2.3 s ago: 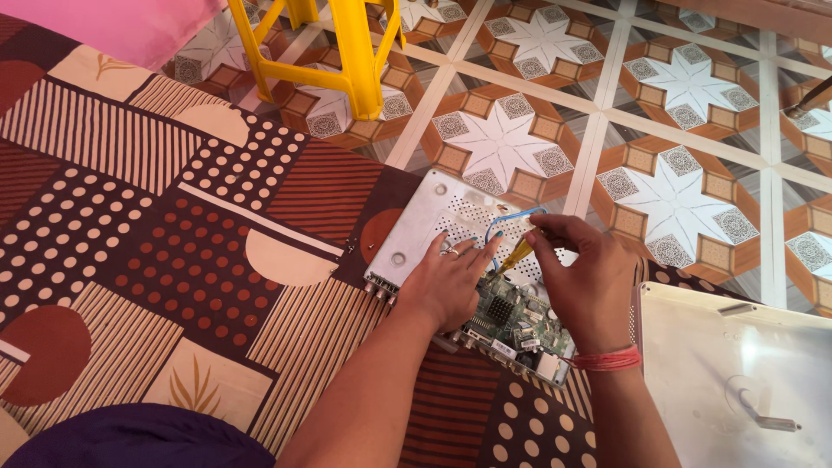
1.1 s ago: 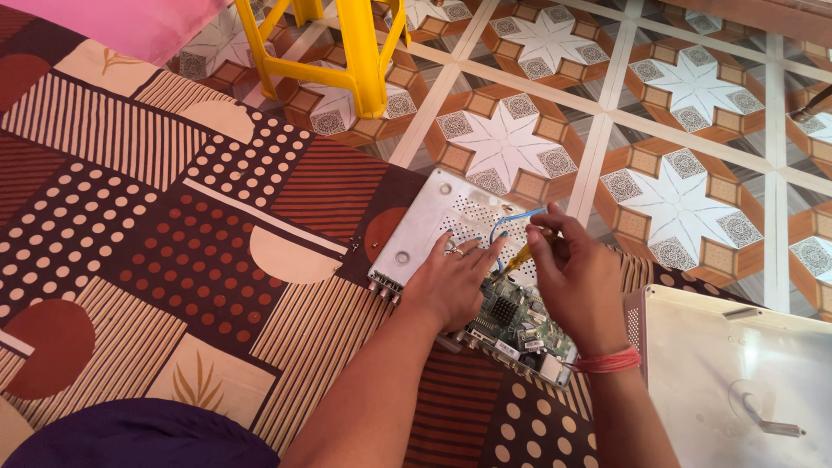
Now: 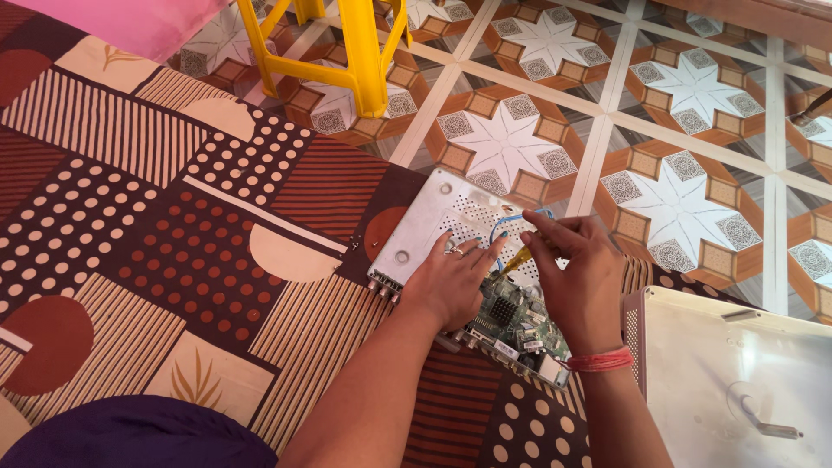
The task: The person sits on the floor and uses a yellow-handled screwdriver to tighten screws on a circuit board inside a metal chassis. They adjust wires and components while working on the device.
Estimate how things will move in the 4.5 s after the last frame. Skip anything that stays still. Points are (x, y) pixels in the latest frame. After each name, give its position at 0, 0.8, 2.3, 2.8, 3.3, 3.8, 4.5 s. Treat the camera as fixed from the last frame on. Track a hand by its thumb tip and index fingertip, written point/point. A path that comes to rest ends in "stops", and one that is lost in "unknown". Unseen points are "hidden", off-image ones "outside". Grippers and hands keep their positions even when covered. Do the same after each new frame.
right hand: (525, 236)/(530, 211) (533, 236)/(548, 226) stops

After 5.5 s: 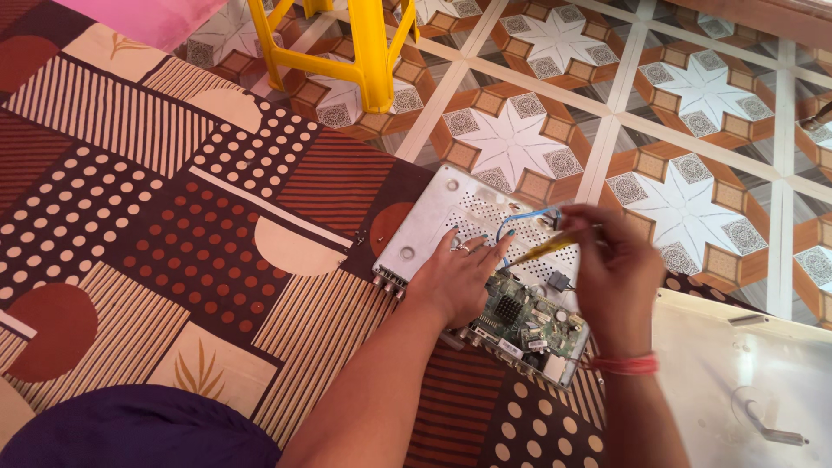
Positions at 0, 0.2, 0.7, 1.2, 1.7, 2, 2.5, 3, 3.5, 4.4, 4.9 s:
yellow-handled screwdriver: (546, 247) hidden hidden hidden (564, 296) (548, 262) (540, 264) (544, 271) (533, 268) (530, 266) (526, 266)
right hand: (575, 218)/(566, 207) (573, 239)/(553, 230) (501, 278)/(499, 276) (503, 284)/(502, 282) (575, 248)/(569, 231) (553, 240)/(574, 225) (544, 258)/(553, 235) (556, 275)/(568, 255) (542, 267)/(550, 251) (540, 266)/(547, 249) (549, 245)/(545, 244)

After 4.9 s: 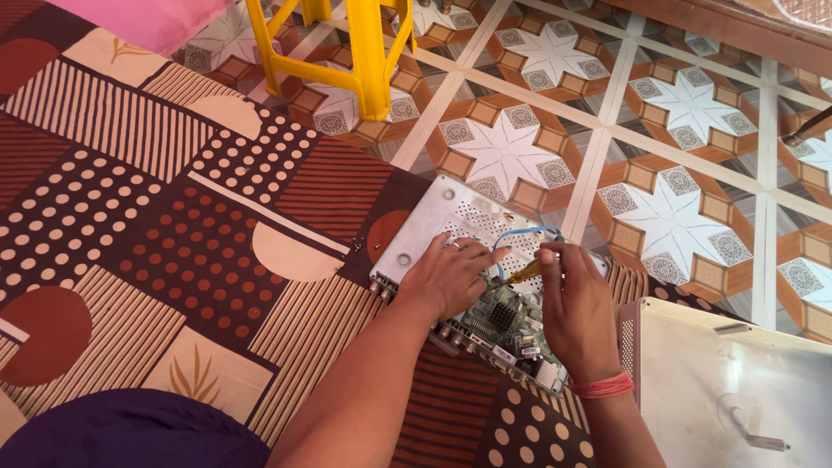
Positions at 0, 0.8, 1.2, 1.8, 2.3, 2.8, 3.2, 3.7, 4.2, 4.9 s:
right hand: (547, 254)/(543, 252) (539, 257)/(539, 239) (531, 253)/(534, 240) (543, 257)/(539, 238) (548, 270)/(531, 264) (503, 297)/(493, 288) (515, 294)/(507, 290) (494, 290)/(496, 287) (499, 290)/(503, 299) (595, 353)/(606, 345)

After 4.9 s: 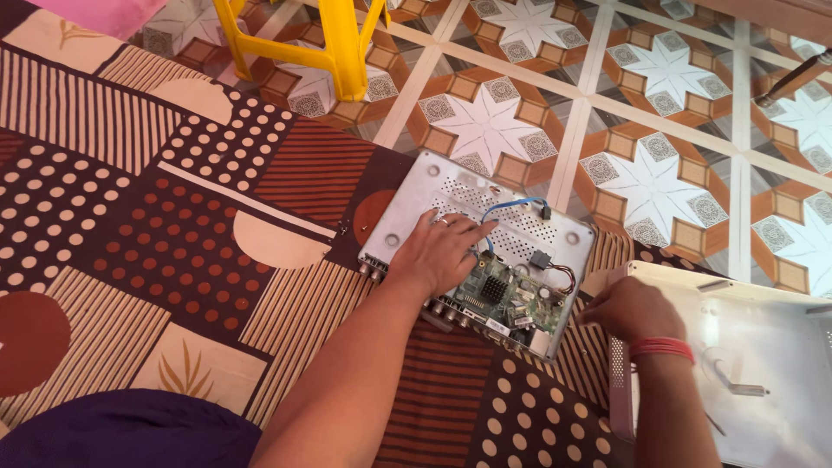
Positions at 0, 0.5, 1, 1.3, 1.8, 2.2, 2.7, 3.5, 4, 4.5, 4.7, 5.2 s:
yellow-handled screwdriver: hidden (626, 329) (613, 354) (613, 356) (615, 356) (632, 359) hidden hidden hidden (593, 283) (595, 273) (633, 379)
left hand: (470, 256)/(491, 219) (467, 255)/(490, 220) (465, 254)/(472, 203) (462, 254)/(469, 205) (465, 251)/(473, 200) (459, 260)/(475, 214) (461, 259)/(471, 233) (457, 243)/(466, 208) stops
right hand: (582, 321)/(592, 314) (611, 248)/(599, 236) (509, 274)/(512, 273) (509, 283)/(515, 275) (510, 281)/(519, 272) (519, 277)/(524, 268) (524, 265)/(522, 261) (552, 297)/(563, 291) (542, 294)/(560, 293) (604, 232)/(587, 222) (625, 225)/(605, 220) (503, 317)/(531, 303)

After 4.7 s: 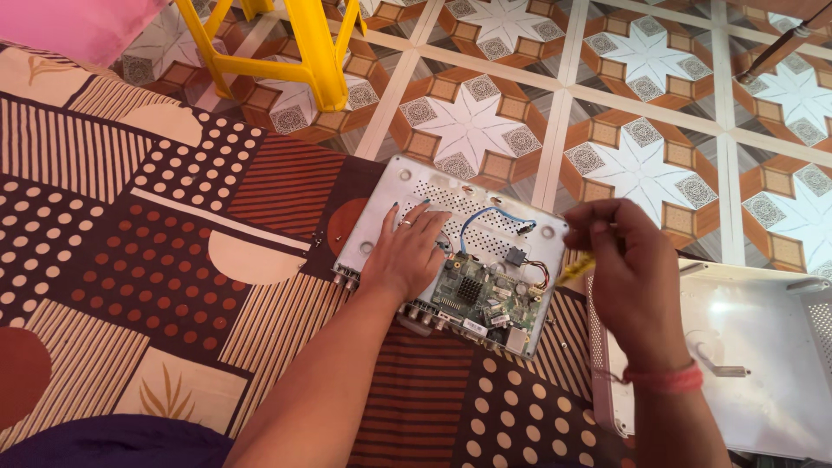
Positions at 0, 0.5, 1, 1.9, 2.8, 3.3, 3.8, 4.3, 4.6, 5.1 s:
yellow-handled screwdriver: (573, 272) (624, 376) (578, 337) (578, 337) (578, 337) (578, 337) (578, 337) (578, 337) hidden hidden
metal chassis with circuit board: (450, 256) (450, 256) (450, 256) (450, 256) (450, 256) (467, 248) (484, 244) (467, 267) (461, 263) (458, 273)
left hand: (437, 248)/(443, 213) (439, 249)/(444, 213) (438, 247)/(443, 213) (437, 246)/(443, 214) (441, 253)/(443, 239) (445, 261)/(453, 237) (440, 263)/(456, 232) (446, 278)/(462, 242) (446, 272)/(456, 231) (463, 277)/(467, 246)
right hand: (595, 222)/(575, 218) (488, 321)/(516, 305) (508, 282)/(508, 288) (521, 249)/(509, 262) (531, 257)/(538, 274) (519, 247)/(530, 273) (532, 264)/(530, 283) (513, 261)/(508, 289) (543, 250)/(546, 274) (527, 256)/(538, 273)

